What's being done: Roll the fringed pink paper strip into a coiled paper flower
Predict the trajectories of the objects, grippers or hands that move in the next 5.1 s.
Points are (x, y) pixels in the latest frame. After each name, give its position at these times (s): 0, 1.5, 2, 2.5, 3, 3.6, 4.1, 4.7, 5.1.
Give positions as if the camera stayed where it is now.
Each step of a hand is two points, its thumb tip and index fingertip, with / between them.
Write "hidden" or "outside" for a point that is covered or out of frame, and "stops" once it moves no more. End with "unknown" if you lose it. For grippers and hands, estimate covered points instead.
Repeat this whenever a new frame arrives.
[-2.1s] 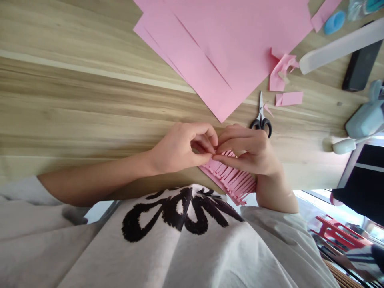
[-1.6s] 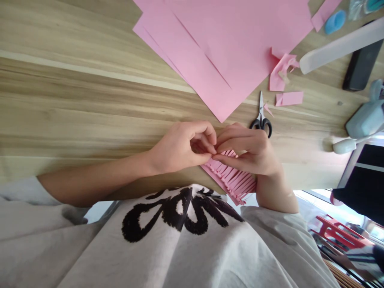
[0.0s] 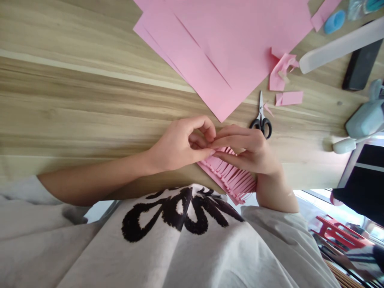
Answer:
left hand: (216, 155)/(212, 141) (218, 155)/(215, 143) (218, 158)/(215, 146) (215, 156)/(215, 150) (219, 159)/(218, 156) (216, 161)/(217, 158) stops
right hand: (215, 157)/(209, 152) (221, 151)/(218, 152) (219, 149)/(218, 153) (222, 147)/(222, 150) (218, 152)/(221, 156) (216, 159)/(222, 159) (216, 160)/(220, 159) (218, 154)/(221, 155) (219, 153)/(220, 156)

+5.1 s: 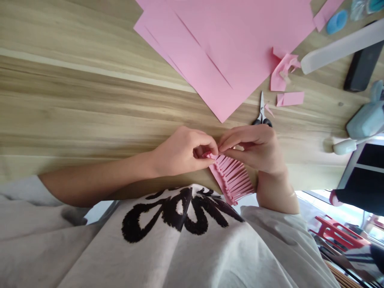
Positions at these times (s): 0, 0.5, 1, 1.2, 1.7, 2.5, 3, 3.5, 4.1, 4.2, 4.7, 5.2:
right hand: (219, 154)/(221, 157) (219, 155)/(221, 156) (219, 153)/(219, 157) (219, 154)/(220, 158) (220, 155)/(219, 158) (219, 155)/(219, 159) (217, 156)/(217, 162) (218, 157)/(216, 159) (217, 158)/(217, 159) (217, 158)/(218, 159) (217, 165)/(222, 164) (214, 159)/(221, 161)

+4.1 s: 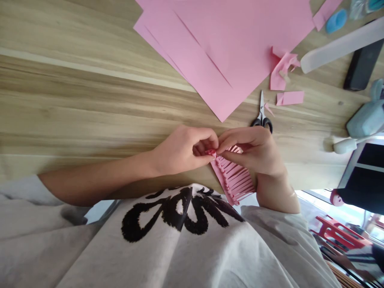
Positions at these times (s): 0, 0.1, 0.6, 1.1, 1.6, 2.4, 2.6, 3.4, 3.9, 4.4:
fringed pink paper strip: (232, 174) (232, 175) (234, 176) (235, 177) (235, 176) (233, 170) (232, 169) (234, 164) (233, 161) (230, 165)
left hand: (214, 157)/(214, 154) (214, 157)/(215, 155) (217, 162)/(219, 159) (217, 161)/(218, 156) (219, 163)/(220, 154) (218, 160)/(219, 152) (217, 159)/(220, 152) (213, 153)/(214, 153) (214, 151)/(217, 149) (218, 154)/(218, 152)
right hand: (216, 157)/(217, 158) (217, 158)/(218, 158) (217, 164)/(222, 163) (214, 158)/(221, 160) (214, 161)/(224, 157) (230, 150)/(238, 142) (230, 147)/(236, 139) (227, 143)/(231, 136) (226, 141)/(230, 137) (223, 147)/(224, 144)

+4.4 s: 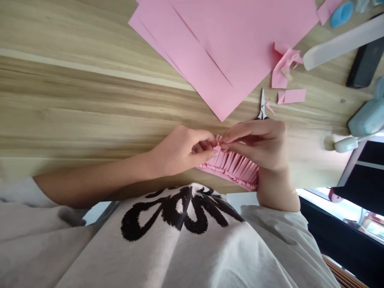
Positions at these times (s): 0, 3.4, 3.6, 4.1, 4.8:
fringed pink paper strip: (230, 166) (249, 155) (249, 156) (238, 150) (235, 155)
left hand: (217, 155)/(217, 152) (224, 133)/(215, 131) (224, 132)/(216, 130) (213, 128)/(206, 124) (210, 134)/(208, 127)
right hand: (222, 147)/(224, 144) (383, 94)/outside outside (242, 111)/(226, 108) (222, 138)/(215, 137)

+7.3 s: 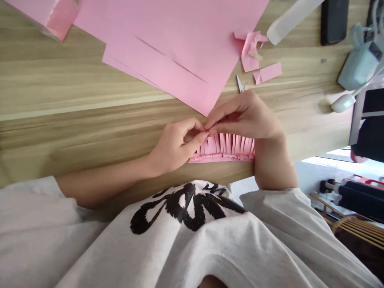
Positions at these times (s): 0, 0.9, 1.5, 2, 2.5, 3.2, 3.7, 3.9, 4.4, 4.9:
left hand: (209, 135)/(206, 139) (210, 137)/(208, 139) (209, 139)/(209, 139) (210, 142)/(208, 141) (209, 142)/(206, 142) (210, 142)/(205, 143) (212, 143)/(205, 144) (211, 144)/(205, 144) (208, 145)/(207, 145) (211, 144)/(207, 127)
right hand: (209, 133)/(206, 133) (209, 135)/(209, 136) (210, 136)/(212, 137) (211, 139)/(213, 139) (209, 141)/(210, 140) (210, 139)/(209, 140) (211, 140)/(208, 141) (209, 141)/(210, 141) (208, 145)/(209, 143) (214, 130)/(212, 131)

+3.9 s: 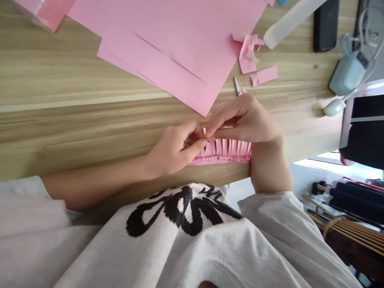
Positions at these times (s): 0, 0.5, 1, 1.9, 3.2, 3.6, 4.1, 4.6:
fringed pink paper strip: (221, 151) (221, 153) (225, 145) (218, 132) (213, 149) stops
thin wooden toothpick: (205, 131) (204, 133) (207, 123) hidden hidden hidden hidden hidden
left hand: (209, 144)/(202, 144) (205, 145)/(204, 145) (209, 143)/(205, 127) (205, 132)/(199, 100) (198, 128)/(200, 111) (199, 128)/(204, 112) (198, 128)/(205, 114) (200, 128)/(205, 117)
right hand: (207, 141)/(208, 141) (205, 144)/(207, 143) (211, 130)/(210, 131) (218, 119)/(224, 113) (203, 113)/(206, 105) (203, 115)/(209, 104) (204, 116)/(209, 108) (203, 121)/(211, 109)

